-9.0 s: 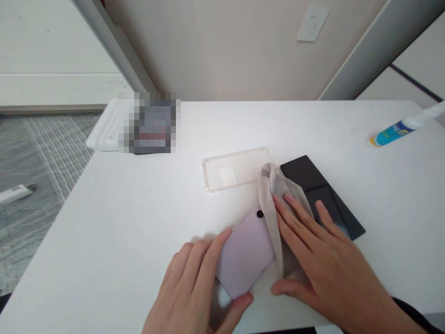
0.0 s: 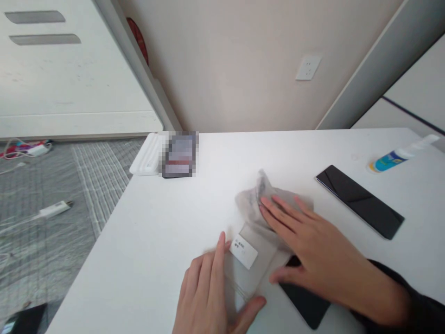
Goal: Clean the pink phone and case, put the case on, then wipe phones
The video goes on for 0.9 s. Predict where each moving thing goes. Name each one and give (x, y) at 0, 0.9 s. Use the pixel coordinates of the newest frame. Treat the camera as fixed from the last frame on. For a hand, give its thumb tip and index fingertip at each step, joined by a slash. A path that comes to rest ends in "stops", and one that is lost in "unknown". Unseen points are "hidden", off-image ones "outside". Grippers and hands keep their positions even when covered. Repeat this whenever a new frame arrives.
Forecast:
left hand: (257, 292)/(222, 239) (257, 298)/(233, 244)
right hand: (256, 304)/(251, 232) (256, 313)/(248, 227)

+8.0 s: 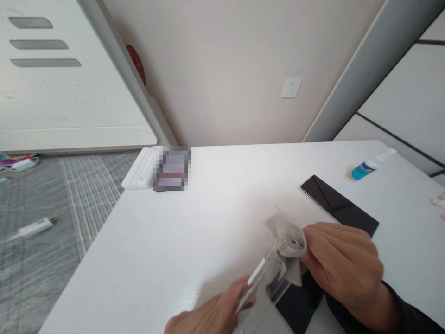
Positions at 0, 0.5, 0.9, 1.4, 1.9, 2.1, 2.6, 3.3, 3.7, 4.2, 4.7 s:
gray cleaning cloth: (289, 243) (277, 244) (284, 233) (247, 222) (246, 262) (247, 256) (242, 257) (247, 247) (238, 258) (235, 245) (229, 284)
right hand: (293, 244)/(292, 256) (281, 231)/(276, 236) (305, 218)/(319, 248) (248, 260)/(238, 230) (241, 307)/(228, 263) (238, 308)/(232, 258) (256, 260)/(249, 253) (250, 263)/(243, 269) (247, 253)/(244, 259) (243, 267)/(229, 266) (243, 263)/(238, 264)

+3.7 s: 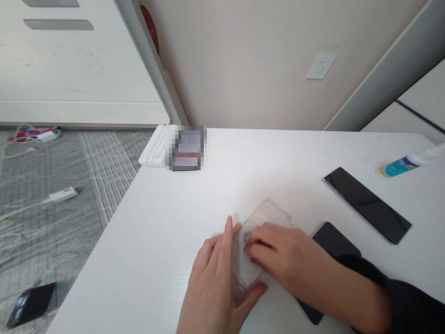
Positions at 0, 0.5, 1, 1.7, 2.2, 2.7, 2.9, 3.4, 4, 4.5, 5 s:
pink smartphone: (323, 267) (323, 267) (323, 267) (323, 267) (323, 267) (323, 267) (323, 267) (323, 267) (323, 267) (323, 267) (341, 283)
clear phone case: (258, 244) (256, 244) (257, 241) (256, 239) (256, 244) (258, 240) (261, 239) (258, 239) (257, 234) (239, 231) (221, 230)
gray cleaning cloth: (252, 241) (249, 229) (243, 264) (269, 212) (255, 220) (260, 235) (245, 269) (263, 209) (245, 265) (308, 174) (314, 174)
left hand: (251, 278)/(232, 221) (251, 281)/(228, 219) (251, 280)/(223, 219) (252, 276)/(226, 219) (255, 276)/(226, 221) (259, 273)/(228, 221) (260, 272)/(230, 220) (261, 273)/(232, 221) (262, 270)/(232, 220) (241, 267)/(214, 218) (210, 258)/(193, 215)
right hand: (262, 237)/(258, 243) (256, 250)/(243, 248) (258, 246)/(252, 247) (263, 238)/(261, 245) (255, 239)/(253, 240) (269, 235)/(267, 236) (262, 243)/(264, 244) (271, 220)/(267, 224) (257, 234)/(258, 240) (321, 184)/(304, 179) (352, 320)/(315, 247)

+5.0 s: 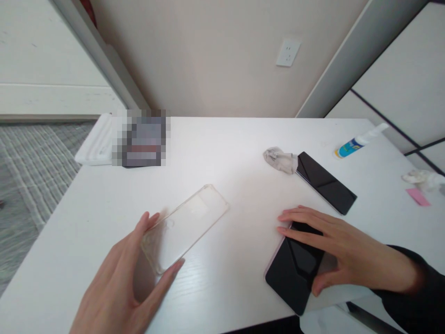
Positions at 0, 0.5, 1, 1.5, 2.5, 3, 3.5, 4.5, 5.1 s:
pink smartphone: (298, 261) (301, 261) (299, 219) (294, 236) (244, 269) (245, 270) (241, 263) (232, 266) (231, 249)
clear phone case: (186, 228) (187, 228) (187, 228) (192, 237) (236, 273) (247, 273) (242, 260) (234, 257) (232, 251)
left hand: (175, 260)/(149, 217) (174, 261)/(152, 218) (175, 261)/(155, 218) (183, 269)/(157, 221) (224, 311)/(201, 237) (216, 299)/(202, 240) (209, 287)/(193, 233) (194, 277)/(195, 280) (214, 280)/(201, 227)
right hand: (311, 288)/(280, 230) (308, 284)/(282, 235) (302, 232)/(315, 202) (302, 248)/(287, 212) (263, 287)/(237, 250) (289, 290)/(265, 222) (283, 273)/(272, 229) (279, 261)/(278, 256) (260, 272)/(268, 276)

